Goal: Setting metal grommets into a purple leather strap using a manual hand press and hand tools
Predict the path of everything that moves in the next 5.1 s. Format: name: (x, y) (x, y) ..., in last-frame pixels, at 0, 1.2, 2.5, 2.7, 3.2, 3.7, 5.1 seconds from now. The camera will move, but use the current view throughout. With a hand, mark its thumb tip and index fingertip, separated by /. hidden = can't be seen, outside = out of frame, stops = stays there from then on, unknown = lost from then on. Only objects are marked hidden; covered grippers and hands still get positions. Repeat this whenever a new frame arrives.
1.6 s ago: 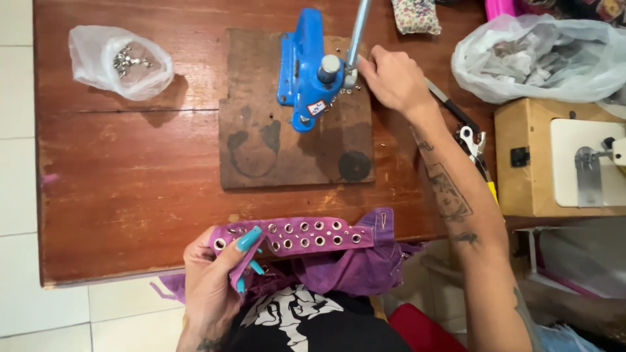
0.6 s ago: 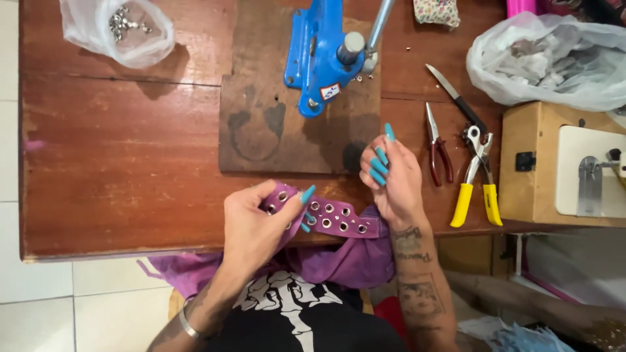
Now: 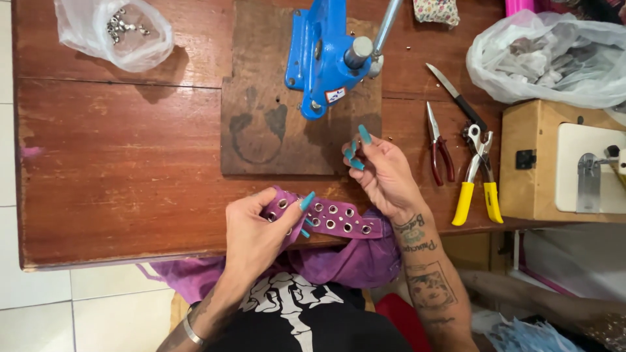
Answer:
purple garment with grommeted strap: (308, 235) (300, 242) (300, 256) (302, 257) (307, 260) (309, 239) (310, 201)
left hand: (313, 206)/(300, 222) (311, 220)/(292, 232) (317, 243)/(313, 255) (321, 245)/(309, 260) (320, 263)/(307, 266) (300, 219)/(305, 206) (285, 119)/(276, 79)
right hand: (361, 137)/(353, 145) (309, 221)/(313, 211) (323, 246)/(329, 236) (321, 249)/(323, 240) (323, 251)/(320, 244) (348, 201)/(335, 199) (340, 115)/(353, 113)

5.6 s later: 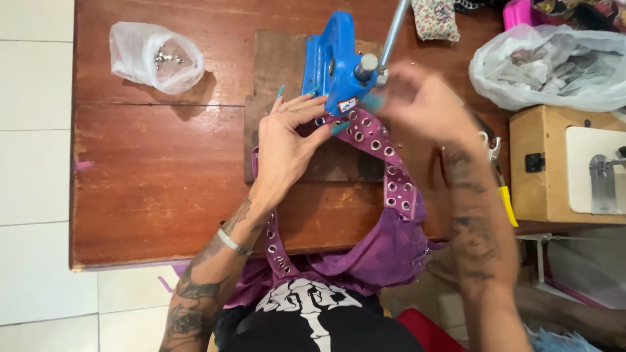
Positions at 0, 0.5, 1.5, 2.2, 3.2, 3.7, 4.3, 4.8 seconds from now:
purple garment with grommeted strap: (328, 205) (326, 214) (333, 206) (334, 218) (370, 350) (364, 267) (346, 302) (335, 233)
metal lever of the blue hand press: (395, 31) (398, 26) (406, 14) (396, 52) stops
left hand: (340, 127)/(338, 104) (338, 127)/(336, 105) (305, 149)/(294, 77) (300, 138)/(308, 145) outside (281, 271)/(285, 272) (171, 335)/outside (275, 215)/(272, 178)

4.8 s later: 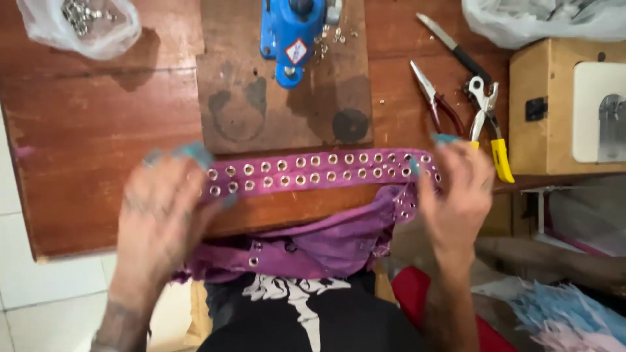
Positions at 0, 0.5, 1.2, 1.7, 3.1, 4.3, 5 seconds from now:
purple garment with grommeted strap: (303, 215) (289, 221) (304, 225) (311, 227) (311, 227) (290, 227) (290, 231)
red-handled needle-nose pliers: (435, 100) (435, 100) (432, 110) (525, 153) (357, 225) (428, 147) (364, 142)
small metal rivet: (383, 101) (383, 101) (383, 101) hidden (336, 183) (372, 157) (336, 172)
left hand: (229, 203)/(213, 164) (240, 160)/(213, 90) (283, 199)/(282, 183) (390, 112)/(387, 114) (321, 178)/(340, 184) (349, 192)/(331, 164) (336, 199)/(326, 194)
right hand: (406, 171)/(430, 148) (344, 149)/(363, 97) (422, 116)/(450, 116) (526, 155)/(526, 154) (361, 241)/(378, 267) (459, 124)/(455, 134) (369, 116)/(384, 126)

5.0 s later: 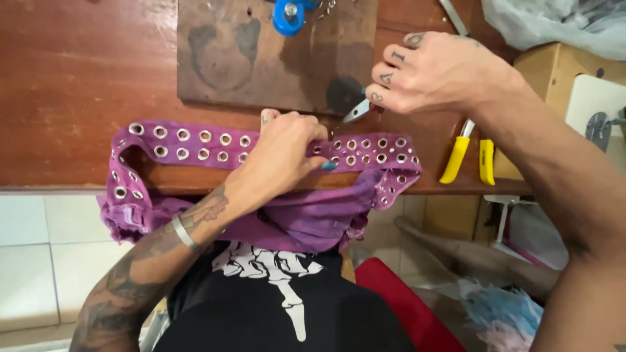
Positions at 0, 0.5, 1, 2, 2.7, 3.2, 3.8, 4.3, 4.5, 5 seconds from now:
purple garment with grommeted strap: (269, 191) (266, 192) (266, 194) (266, 200) (270, 185) (268, 181) (265, 180) stops
red-handled needle-nose pliers: (367, 106) (364, 123) (375, 123) (422, 113) (433, 109) (428, 100) stops
left hand: (325, 165)/(316, 157) (325, 161)/(316, 154) (330, 164)/(317, 155) (346, 201)/(329, 191) (317, 160)/(293, 163) (308, 160)/(274, 170) (305, 159)/(271, 169) (302, 161)/(273, 171) stops
right hand: (379, 76)/(394, 90) (377, 91)/(390, 104) (391, 104)/(390, 106) (383, 134)/(398, 128) (423, 120)/(444, 130) (320, 4)/outside (343, 59)/(354, 1) (392, 27)/(398, 27) (368, 58)/(382, 56) (312, 99)/(330, 32)

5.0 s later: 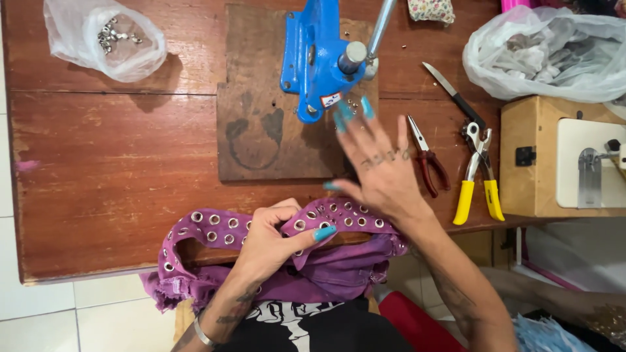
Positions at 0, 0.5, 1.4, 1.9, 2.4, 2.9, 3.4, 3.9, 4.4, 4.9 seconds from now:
purple garment with grommeted strap: (289, 250) (288, 252) (288, 255) (290, 257) (292, 258) (283, 260) (264, 266) (256, 270) stops
left hand: (325, 234)/(301, 245) (326, 236)/(303, 248) (326, 236)/(301, 248) (327, 238)/(304, 249) (338, 239)/(313, 253) (344, 242)/(328, 250) (341, 248)/(328, 256) (342, 253)/(329, 250) (344, 259)/(330, 258) (345, 259)/(334, 254)
right hand: (328, 178)/(338, 125) (335, 173)/(340, 118) (353, 183)/(345, 150) (349, 179)/(351, 159) (375, 216)/(374, 214) (366, 251)/(364, 244) (365, 261)/(363, 255) (351, 263)/(359, 257) stops

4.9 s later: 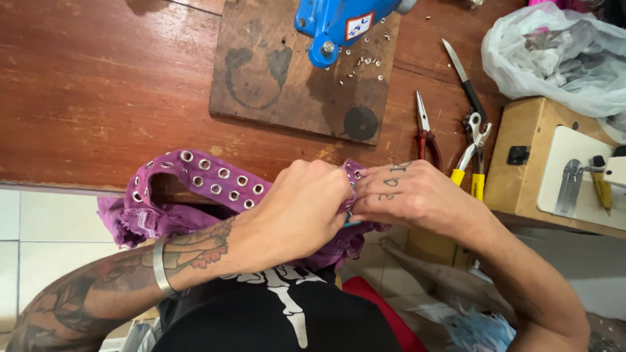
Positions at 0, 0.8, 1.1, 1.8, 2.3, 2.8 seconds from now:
purple garment with grommeted strap: (245, 205) (254, 207) (291, 210) (301, 167) (285, 152) (288, 149)
left hand: (338, 212)/(327, 207) (341, 226)/(332, 220) (322, 205)/(306, 202) (327, 105)/(314, 105) (307, 31)/(293, 37) (305, 30)/(291, 33)
right hand: (351, 217)/(355, 214) (357, 223)/(365, 221) (440, 153)/(448, 157) (376, 82)/(370, 92) (355, 50)/(362, 57) (354, 40)/(364, 46)

